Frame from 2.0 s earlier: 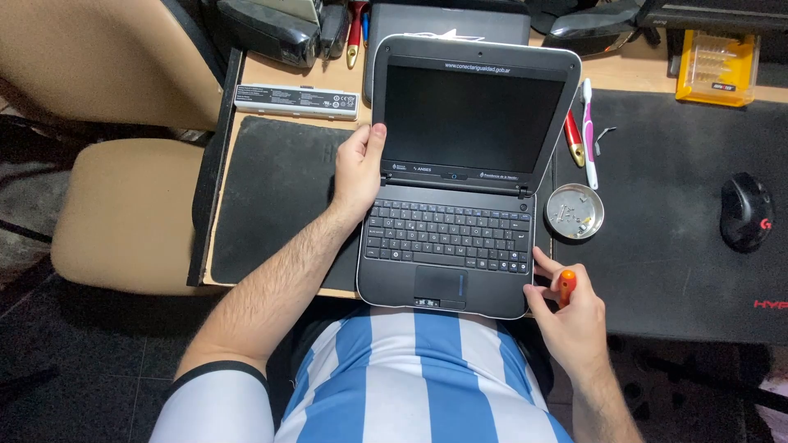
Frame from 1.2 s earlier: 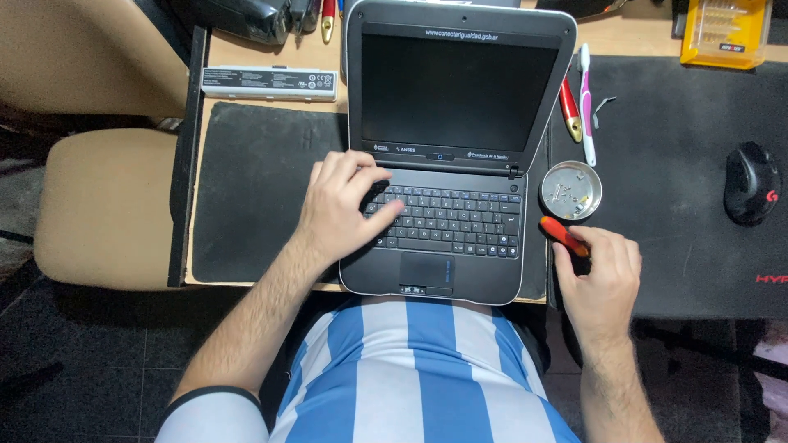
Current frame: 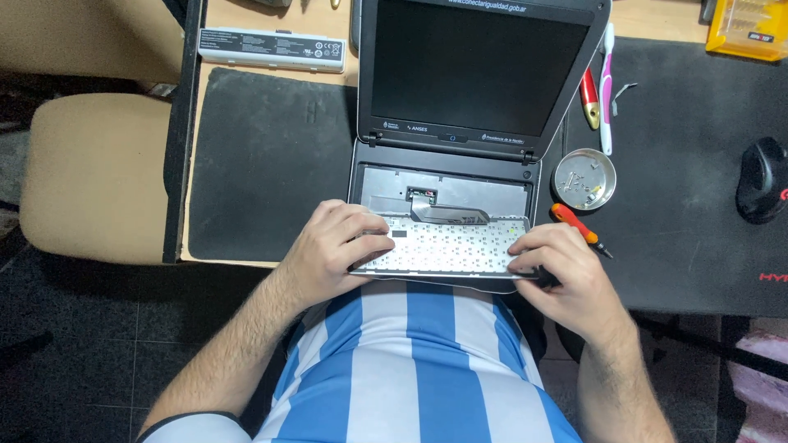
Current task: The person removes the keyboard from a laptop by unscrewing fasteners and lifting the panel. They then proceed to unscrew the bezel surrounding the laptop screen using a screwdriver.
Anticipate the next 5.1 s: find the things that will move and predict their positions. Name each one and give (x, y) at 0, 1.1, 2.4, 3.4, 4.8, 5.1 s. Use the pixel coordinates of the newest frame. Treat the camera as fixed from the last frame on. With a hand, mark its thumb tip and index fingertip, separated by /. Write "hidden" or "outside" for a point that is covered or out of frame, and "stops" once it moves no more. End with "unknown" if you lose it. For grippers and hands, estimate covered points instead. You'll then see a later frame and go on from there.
orange-handled screwdriver: (579, 228) (560, 242) (440, 159) (443, 152) (461, 154) (498, 167)
left hand: (391, 263)/(390, 246) (421, 270)/(428, 209) (424, 269)/(424, 218) (423, 269)/(423, 219) (424, 270)/(424, 221) (422, 274)/(405, 232)
right hand: (510, 271)/(509, 268) (560, 262)/(559, 244) (428, 181)/(443, 138) (428, 179)/(441, 130) (445, 178)/(460, 119) (485, 182)/(500, 117)

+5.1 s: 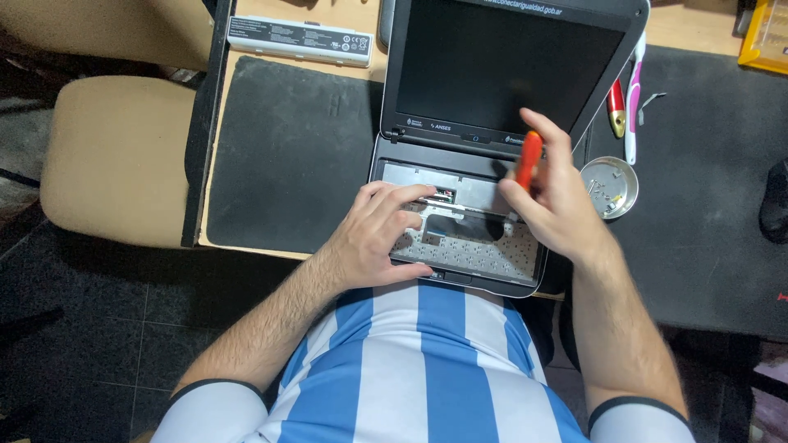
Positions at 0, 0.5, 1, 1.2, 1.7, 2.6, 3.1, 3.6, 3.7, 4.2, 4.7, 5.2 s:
orange-handled screwdriver: (526, 169) (573, 251) (573, 243) stops
laptop keyboard: (461, 244) (461, 243) (448, 232) (423, 220) (298, 173) (298, 154) stops
silver metal cover plate: (468, 193) (468, 193) (468, 193) (468, 193) (468, 193) (463, 208) (466, 205) (467, 205) (467, 207) (467, 205) (464, 205) (448, 208)
left hand: (436, 271)/(422, 229) (434, 271)/(446, 215) (427, 276)/(446, 205) (397, 274)/(402, 198) (322, 210)/(271, 151) (424, 204)/(413, 138) (425, 193)/(414, 133) (424, 185)/(427, 127) (423, 185)/(429, 129) (425, 185)/(431, 144) (422, 186)/(426, 152) (398, 189)/(410, 157)
right hand: (506, 183)/(525, 118) (566, 262)/(569, 221) (517, 252)/(521, 231) (501, 248)/(508, 221) (480, 239)/(481, 234) (499, 274)/(512, 225) (493, 275)/(509, 223) (493, 258)/(505, 223) (491, 259)/(501, 224) (476, 254)/(482, 222) (469, 251)/(479, 213) (483, 236)/(502, 198)

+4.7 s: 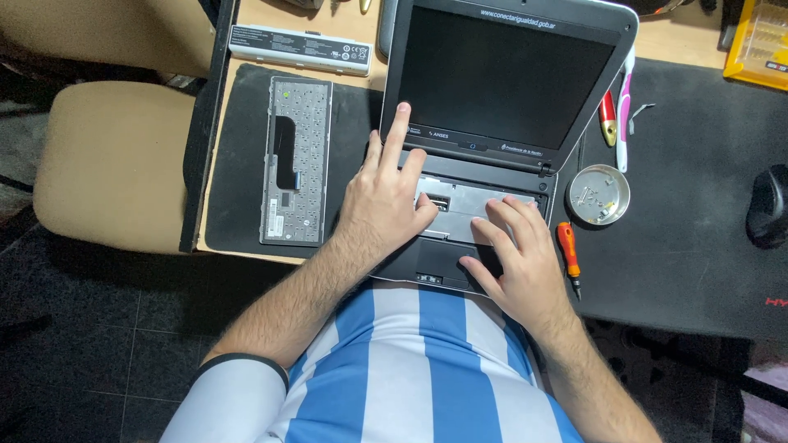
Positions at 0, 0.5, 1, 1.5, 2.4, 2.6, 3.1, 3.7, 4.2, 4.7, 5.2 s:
laptop keyboard: (297, 161) (297, 161) (297, 161) (297, 161) (297, 161) (297, 161) (306, 154) (310, 163) (285, 132) (287, 169) (260, 149)
silver metal cover plate: (459, 212) (445, 214) (429, 196) (496, 231) (288, 157) (283, 155) (291, 149) (306, 155) (295, 120) hidden hidden
left hand: (418, 193)/(422, 160) (394, 196)/(406, 165) (369, 196)/(386, 181) (456, 289)/(451, 275) (273, 203)/(264, 183) (271, 194)/(249, 168) (325, 200)/(290, 165) (318, 204)/(299, 181) (274, 157)/(274, 147) (270, 166)/(257, 121) (289, 171)/(226, 109)
right hand: (464, 257)/(473, 220) (478, 242)/(496, 205) (535, 241)/(528, 210) (523, 234)/(524, 193) (462, 248)/(466, 217) (462, 248)/(463, 225) (455, 248)/(456, 231) stops

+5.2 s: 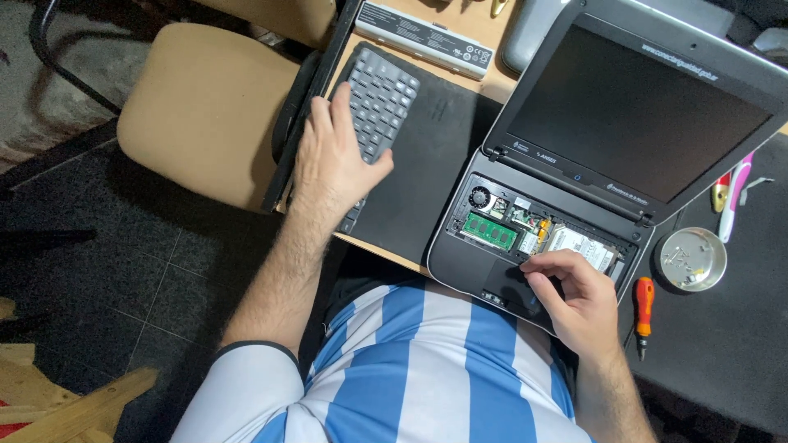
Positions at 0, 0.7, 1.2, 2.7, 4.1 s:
black netbook laptop: (576, 182) (576, 182) (576, 182) (565, 193) (509, 294)
orange-handled screwdriver: (644, 314) (644, 314) (644, 314) (679, 312) (676, 296)
laptop keyboard: (369, 129) (364, 118) (373, 111) (364, 125) (364, 125)
left hand: (384, 155)/(346, 82) (384, 137)/(345, 85) (392, 145)/(369, 90) (454, 204)/(471, 155) (440, 222)/(450, 184)
right hand: (530, 275)/(532, 259) (533, 275)/(532, 262) (532, 275)/(531, 261) (691, 303)/(664, 297) (667, 296)/(668, 286)

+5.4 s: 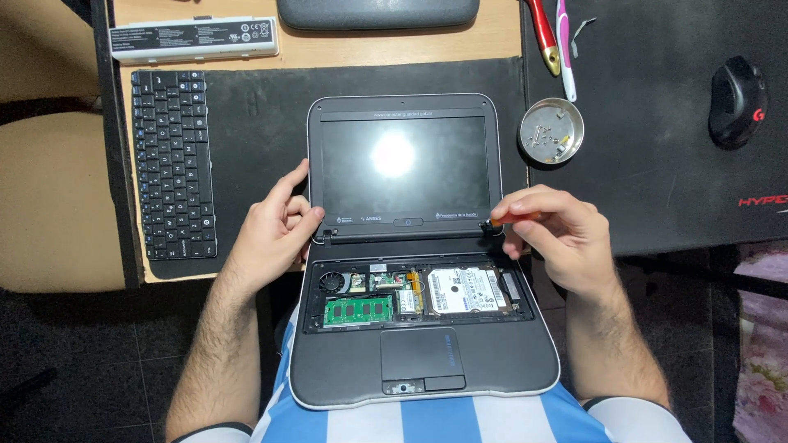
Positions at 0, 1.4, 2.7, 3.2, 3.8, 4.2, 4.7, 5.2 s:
orange-handled screwdriver: (518, 218) (514, 218) (518, 210) (522, 200) (532, 197) (531, 197) (520, 215) (523, 202)
right hand: (515, 223)/(510, 210) (525, 221)/(524, 208) (525, 207)/(517, 178) (508, 198)/(515, 174) (523, 189)/(529, 174) (520, 190)/(528, 177) (500, 229)/(525, 185) (503, 211)/(521, 149)

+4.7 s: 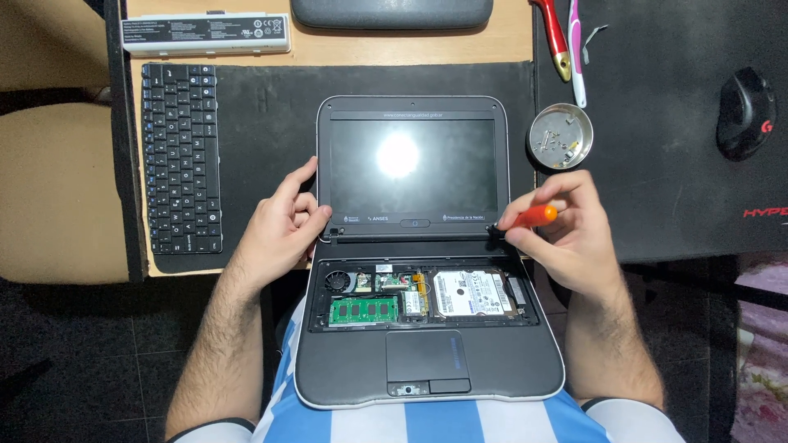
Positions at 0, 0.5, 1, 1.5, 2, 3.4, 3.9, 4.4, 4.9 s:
orange-handled screwdriver: (528, 219) (532, 207) (622, 169) (621, 164) (353, 207) (322, 220) (332, 219) (338, 220) (324, 216)
left hand: (324, 212)/(315, 162) (325, 213)/(316, 162) (326, 210)/(321, 159) (325, 211)/(319, 158) (326, 235)/(314, 161) stops
right hand: (508, 232)/(535, 189) (511, 214)/(531, 153) (572, 166)/(624, 152) (586, 153)/(596, 157) (350, 225)/(342, 195) (330, 224)/(304, 207) (329, 233)/(309, 210) (329, 241)/(325, 208) (327, 212)/(296, 213)

